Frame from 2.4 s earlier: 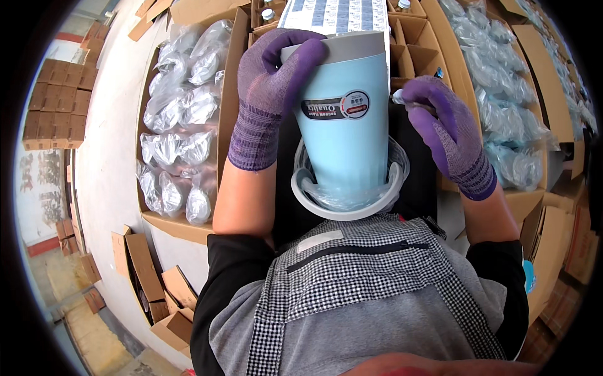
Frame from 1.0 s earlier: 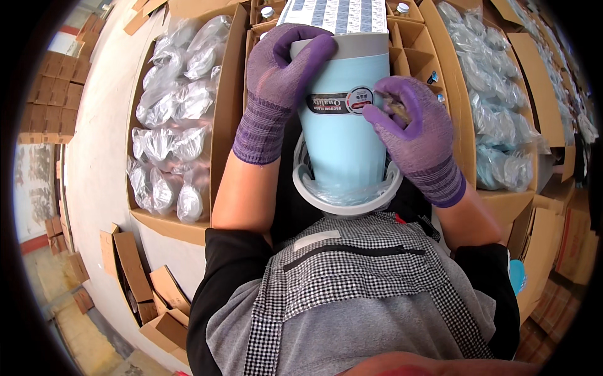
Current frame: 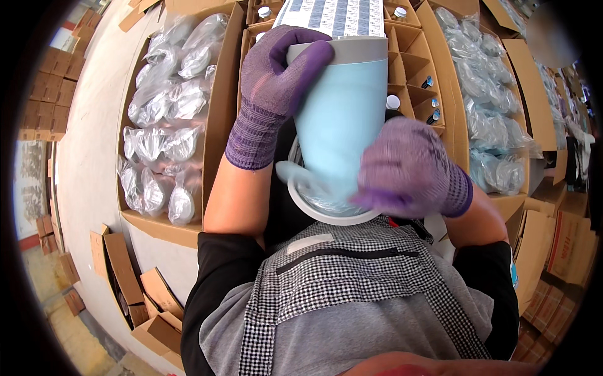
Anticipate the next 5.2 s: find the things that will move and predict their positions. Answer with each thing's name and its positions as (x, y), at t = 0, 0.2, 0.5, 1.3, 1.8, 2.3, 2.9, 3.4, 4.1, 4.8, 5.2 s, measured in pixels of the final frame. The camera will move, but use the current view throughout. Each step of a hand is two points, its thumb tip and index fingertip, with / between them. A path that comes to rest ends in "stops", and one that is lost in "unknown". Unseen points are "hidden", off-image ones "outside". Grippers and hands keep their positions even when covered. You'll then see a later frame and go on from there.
light blue thermos with gray base: (339, 118) (339, 121) (344, 112) (350, 117) (354, 113) (384, 141) (370, 148) (338, 143) (341, 153) (342, 142) (338, 141)
clear plastic bag: (332, 200) (340, 204) (344, 198) (346, 209) (348, 208) (339, 205) (345, 218) (335, 211) (338, 210) (348, 212) (351, 208)
blue and white barcode sticker: hidden hidden hidden hidden hidden hidden (361, 131) (361, 131) (358, 116) (364, 128) (362, 120)
small metal scraper blade: hidden hidden hidden hidden hidden (481, 77) (427, 97) (381, 116) (408, 115) (399, 127) (394, 134)
left hand: (326, 49)/(325, 45) (321, 50)/(321, 43) (324, 58)/(327, 42) (315, 51)/(331, 41) (314, 51)/(331, 38) (418, 73)/(402, 52) (405, 102)/(348, 67) (346, 62)/(299, 75) (347, 78)/(378, 60) (353, 88)/(346, 55) (355, 85)/(347, 54)
right hand: (361, 198)/(371, 178) (437, 62)/(429, 73) (432, 76)/(437, 71) (425, 75)/(427, 73) (438, 65)/(441, 64) (474, 75)/(443, 58) (392, 14)/(371, 19) (386, 127)/(377, 123) (363, 127)/(372, 103) (371, 155)/(378, 139) (364, 132)/(378, 113)

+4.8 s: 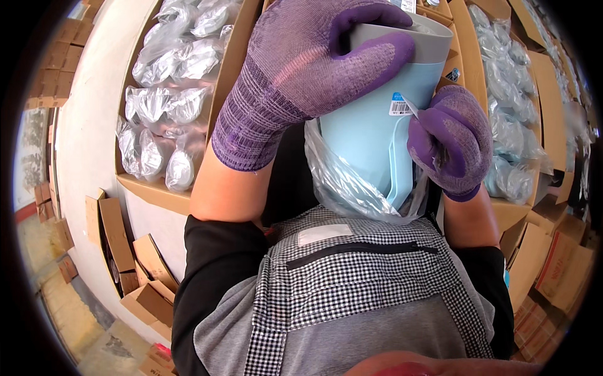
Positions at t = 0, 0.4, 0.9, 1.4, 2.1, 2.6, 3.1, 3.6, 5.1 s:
light blue thermos with gray base: (377, 115) (373, 113) (372, 114) (375, 111) (392, 94) (381, 70) stops
clear plastic bag: (358, 193) (362, 190) (369, 188) (371, 189) (360, 213) (373, 184) stops
blue and white barcode sticker: (401, 104) (400, 95) (410, 99) (470, 82) hidden hidden hidden hidden hidden
small metal scraper blade: (440, 111) (434, 117) (451, 88) (505, 68) (450, 32) (438, 26) (424, 28) (420, 31) (418, 33)
white sheet of labels: outside outside outside outside outside outside (380, 0) (379, 0) (371, 10)
left hand: (411, 55)/(401, 21) (417, 50)/(404, 19) (414, 46)/(402, 21) (406, 38)/(394, 21) (385, 51)/(391, 17) outside (404, 28)/(401, 20) (401, 31)/(397, 24) (405, 35)/(400, 29)
right hand: (404, 135)/(419, 118) (401, 109)/(421, 91) (418, 100)/(414, 94) (488, 76)/(466, 72) (452, 71)/(453, 70) (427, 33)/(427, 30) (409, 30)/(408, 29) (407, 30)/(403, 30) (406, 34)/(403, 40)

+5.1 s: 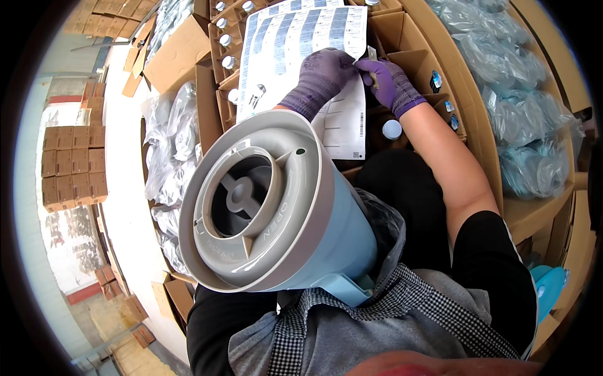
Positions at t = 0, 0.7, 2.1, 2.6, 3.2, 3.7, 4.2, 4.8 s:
light blue thermos with gray base: (287, 211) (287, 211) (287, 211) (301, 245) (306, 229) (305, 219) (293, 237) (298, 253)
clear plastic bag: (386, 240) (386, 240) (386, 240) (359, 253) (361, 254) (355, 258) (352, 268) (351, 280)
white barcode label: hidden (287, 35) (338, 269) (285, 211) (295, 188) (286, 180) (273, 205) (275, 206)
small metal scraper blade: (371, 55) (371, 60) (392, 366) (314, 236) (313, 203) (314, 183) (349, 229) (223, 229)
white sheet of labels: (301, 70) (310, 79) (232, 145) stops
left hand: (357, 69)/(350, 63) (286, 49)/(283, 45) (244, 372)/(239, 355) (242, 293)/(228, 286) (254, 257)/(234, 261) (249, 248)/(232, 249) (207, 279)/(161, 237) (153, 302)/(144, 207)
right hand: (359, 64)/(360, 73) (362, 65)/(365, 70) (338, 350)/(287, 326) (277, 258)/(305, 227) (287, 232)/(304, 200) (280, 213)/(307, 168) (330, 160)/(244, 184) (216, 279)/(212, 235)

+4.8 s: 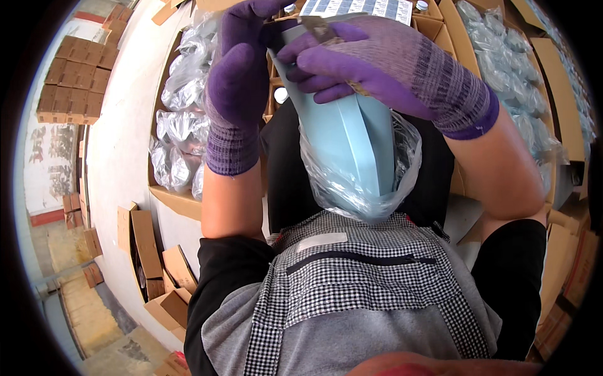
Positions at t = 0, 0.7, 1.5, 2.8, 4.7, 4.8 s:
light blue thermos with gray base: (344, 118) (348, 107) (344, 110) (471, 152) (466, 214) (460, 213)
clear plastic bag: (360, 193) (359, 188) (357, 194) (481, 155) (448, 203) (437, 202)
small metal scraper blade: (330, 39) hidden hidden hidden (364, 32) (364, 32)
left hand: (245, 42)/(272, 3) (307, 45)/(317, 14) (249, 74)/(238, 40) unknown
right hand: (304, 68)/(291, 62) (379, 7)/(385, 5) (419, 101)/(404, 57) unknown

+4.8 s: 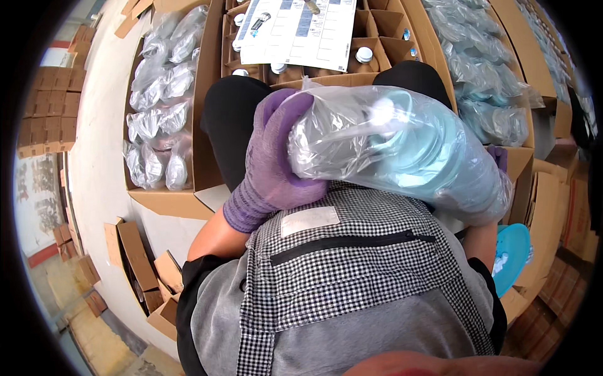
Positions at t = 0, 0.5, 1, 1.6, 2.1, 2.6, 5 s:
light blue thermos with gray base: (429, 150) (435, 154) (408, 150) (470, 180) (424, 149) (399, 169) (467, 28)
clear plastic bag: (405, 149) (409, 146) (404, 149) (453, 174) (425, 147) (387, 167) (466, 28)
left hand: (325, 171)/(305, 93) (296, 127)/(286, 67) (366, 77)/(355, 78) (384, 86)/(392, 95) (357, 73)/(368, 83) (318, 131)/(307, 148) (370, 36)/outside
right hand: (504, 165)/(498, 148) (532, 141)/(529, 131) (541, 159)/(533, 125) (560, 231)/(552, 188) (550, 204)/(545, 188) (457, 200)/(461, 186) (539, 67)/(534, 47)

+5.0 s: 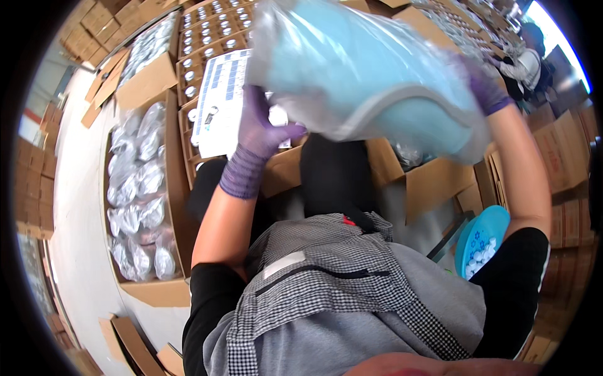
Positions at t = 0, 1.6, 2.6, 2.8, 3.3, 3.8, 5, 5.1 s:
light blue thermos shell: hidden (278, 134) (271, 153) (259, 148) stops
round gray base cap: hidden (252, 120) (260, 107) (240, 69) (224, 79) (231, 64) (223, 94) (232, 105)
left hand: (294, 122)/(256, 68) (229, 131)/(217, 119) (274, 139)/(253, 104) (257, 84)/(239, 59) (233, 83)/(226, 82) (248, 82)/(235, 72) (211, 94)/(216, 96) (218, 101)/(213, 103)
right hand: (444, 72)/(435, 57) (286, 116)/(248, 81) (246, 103)/(237, 114) (237, 83)/(224, 88) (244, 95)/(243, 80) (246, 97)/(243, 74) (296, 129)/(295, 115) (310, 144)/(307, 129)

